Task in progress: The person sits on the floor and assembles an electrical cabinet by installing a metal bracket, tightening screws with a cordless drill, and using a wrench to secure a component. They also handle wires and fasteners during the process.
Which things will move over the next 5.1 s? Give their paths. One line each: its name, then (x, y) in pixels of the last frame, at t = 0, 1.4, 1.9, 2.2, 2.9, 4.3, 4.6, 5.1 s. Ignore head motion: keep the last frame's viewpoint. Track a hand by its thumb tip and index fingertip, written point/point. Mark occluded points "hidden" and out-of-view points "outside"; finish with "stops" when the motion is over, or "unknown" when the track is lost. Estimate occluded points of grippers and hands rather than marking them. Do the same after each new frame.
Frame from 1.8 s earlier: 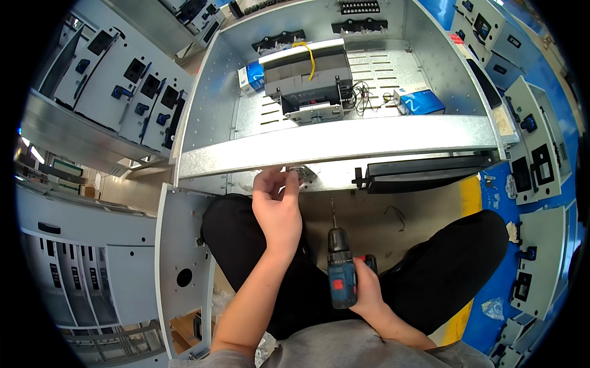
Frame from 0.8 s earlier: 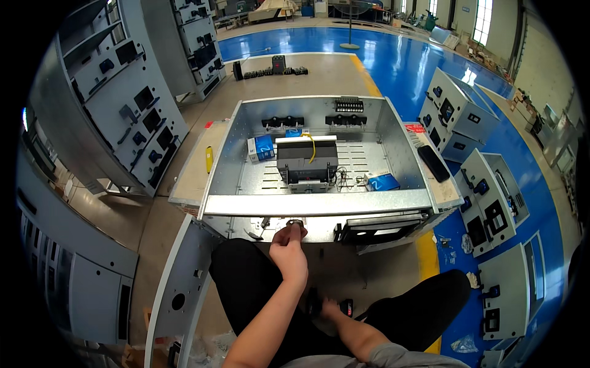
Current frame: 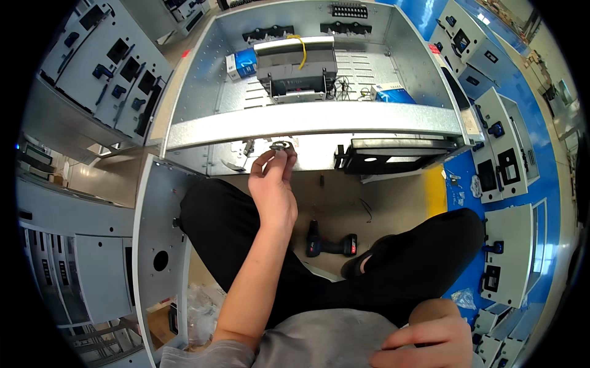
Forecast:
small metal bracket with round hole: (281, 149) (279, 154) (247, 146) (251, 147) (277, 154) stops
left hand: (281, 153)/(273, 151) (274, 159)/(276, 155) (230, 137)/(237, 141) (239, 134)/(239, 138) (269, 173)/(266, 158) (290, 300)/(291, 305) (267, 277)/(267, 280) (224, 248)/(235, 234)
right hand: outside (338, 243)/(334, 234) (434, 319)/(431, 320) (362, 322)/(358, 325) (384, 308)/(381, 307) (426, 193)/(424, 193) (463, 190)/(459, 188) (278, 68)/(271, 64)

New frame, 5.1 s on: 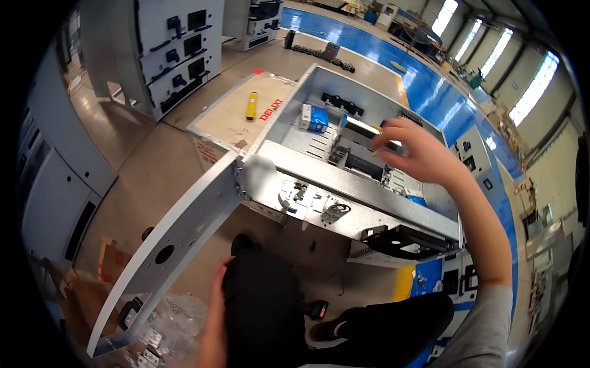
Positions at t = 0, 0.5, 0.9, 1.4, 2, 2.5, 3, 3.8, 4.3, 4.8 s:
square metal shaft: hidden hidden hidden (391, 256) (365, 257) (356, 256) (342, 237) (348, 224) (351, 226) (340, 230)
left hand: (226, 268)/(236, 260) (293, 319)/(293, 310) (291, 297)/(296, 293) (327, 218)/(333, 219) (326, 211)/(324, 212) (334, 213)/(332, 201) (336, 216)/(324, 198) (329, 209)/(322, 205) (330, 207)/(327, 206) (331, 214)/(325, 204)
right hand: (387, 156)/(381, 150) (317, 169)/(317, 167) (308, 139)/(315, 136) (400, 269)/(391, 273) (371, 267)/(365, 273) (359, 246)/(347, 256) (343, 241)/(333, 243) (342, 217)/(332, 228) (340, 218)/(331, 219) (334, 233)/(325, 232)

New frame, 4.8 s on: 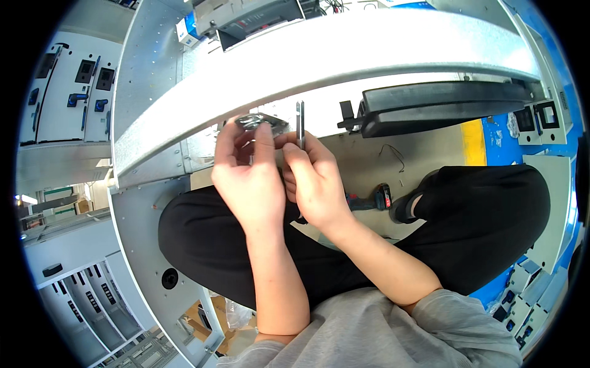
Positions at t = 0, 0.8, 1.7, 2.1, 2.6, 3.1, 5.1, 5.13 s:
square metal shaft: (301, 133) (299, 133) (301, 137) (302, 140) (266, 144) (259, 137) (276, 78) (275, 78)
grey circuit breaker with yellow wire: (254, 15) (254, 15) (254, 15) (254, 15) (254, 15) (254, 15) (237, 7) (239, 8)
left hand: (263, 127)/(251, 116) (251, 132)/(247, 119) (265, 138)/(243, 123) (255, 127)/(249, 117) (251, 126)/(254, 106) (250, 127)/(255, 108) (275, 84)/(282, 94) (276, 84)/(283, 93)
right hand: (291, 146)/(278, 153) (286, 149)/(271, 134) (287, 162)/(280, 159) (294, 155)/(280, 147) (273, 164)/(277, 177) (260, 145)/(259, 165) (306, 30)/outside (308, 32)/outside

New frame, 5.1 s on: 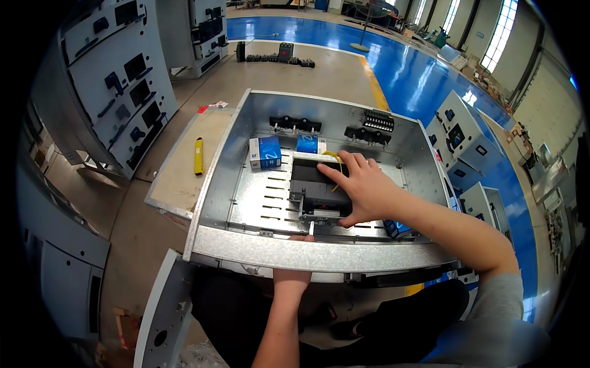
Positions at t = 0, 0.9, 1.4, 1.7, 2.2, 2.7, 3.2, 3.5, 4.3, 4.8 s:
left hand: (312, 240)/(309, 244) (311, 239)/(313, 242) (310, 239)/(311, 238) (310, 239)/(307, 236) (310, 237)/(308, 235) (307, 234)/(311, 238) (308, 225)/(314, 228) (308, 222)/(313, 224) (307, 224)/(312, 228) (308, 220)/(308, 216)
right hand: (346, 218)/(324, 164) (320, 172)/(317, 164) (314, 159)/(309, 152) (312, 157)/(308, 149) (310, 160)/(307, 148) (309, 164)/(305, 150) (305, 155)/(312, 148) (302, 153)/(315, 150) (303, 159)/(320, 158) (331, 171)/(329, 146)

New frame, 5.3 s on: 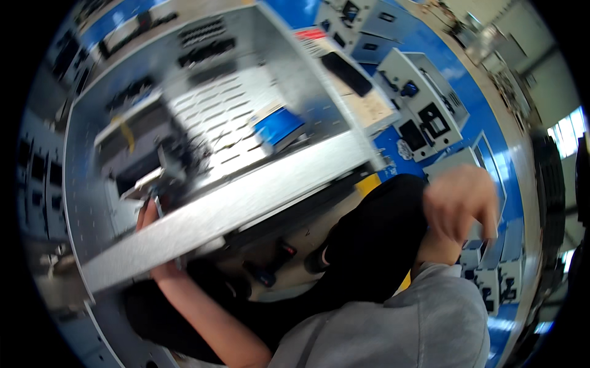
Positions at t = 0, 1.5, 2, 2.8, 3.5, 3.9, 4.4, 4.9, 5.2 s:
square metal shaft: (159, 208) (171, 198) (173, 203) (175, 213) (177, 229) (174, 237) (174, 236) (177, 227) (181, 214)
green-handled wrench: hidden hidden (167, 128) (174, 179) (209, 190) (209, 196) (213, 199) (210, 190) hidden
left hand: (148, 205)/(150, 196) (163, 194)/(161, 185) (159, 192)/(160, 195) (170, 203)/(144, 195) (166, 205)/(144, 194) (163, 206)/(144, 197) (161, 205)/(143, 196) (168, 203)/(143, 191) (174, 196)/(146, 185)
right hand: (476, 239)/(454, 235) (336, 72)/(346, 74) (171, 129)/(183, 125) (177, 183)/(180, 168) (207, 196)/(217, 194) (208, 200)/(214, 197) (206, 201)/(220, 204) (208, 188)/(207, 183) (187, 177)/(177, 189)

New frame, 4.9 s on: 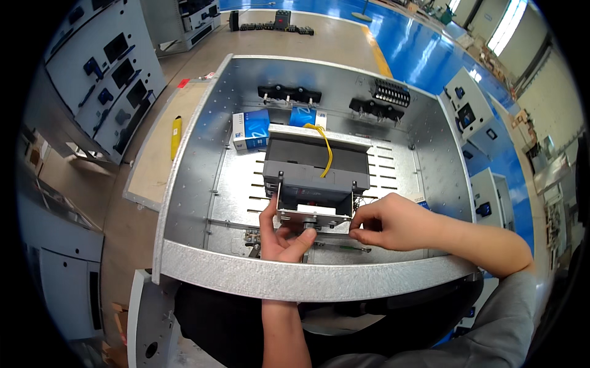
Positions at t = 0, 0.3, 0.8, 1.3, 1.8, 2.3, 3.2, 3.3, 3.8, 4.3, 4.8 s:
square metal shaft: (305, 254) (313, 244) hidden hidden hidden (306, 248) (298, 246) (298, 247) (295, 247) stops
green-handled wrench: (350, 238) hidden hidden hidden hidden (340, 254) stops
left hand: (315, 232)/(279, 197) (320, 227)/(284, 194) (329, 223)/(293, 189) (324, 219)/(290, 188) (319, 220)/(284, 190) (301, 231)/(273, 208) (300, 233)/(295, 228) (301, 232)/(295, 226) stops
right hand: (361, 240)/(359, 234) (352, 223)/(340, 227) (343, 220)/(338, 224) (340, 218)/(335, 219) (335, 220)/(334, 217) (331, 226)/(330, 209) (329, 217)/(331, 209) (329, 218)/(331, 210) (323, 228)/(328, 209) stops

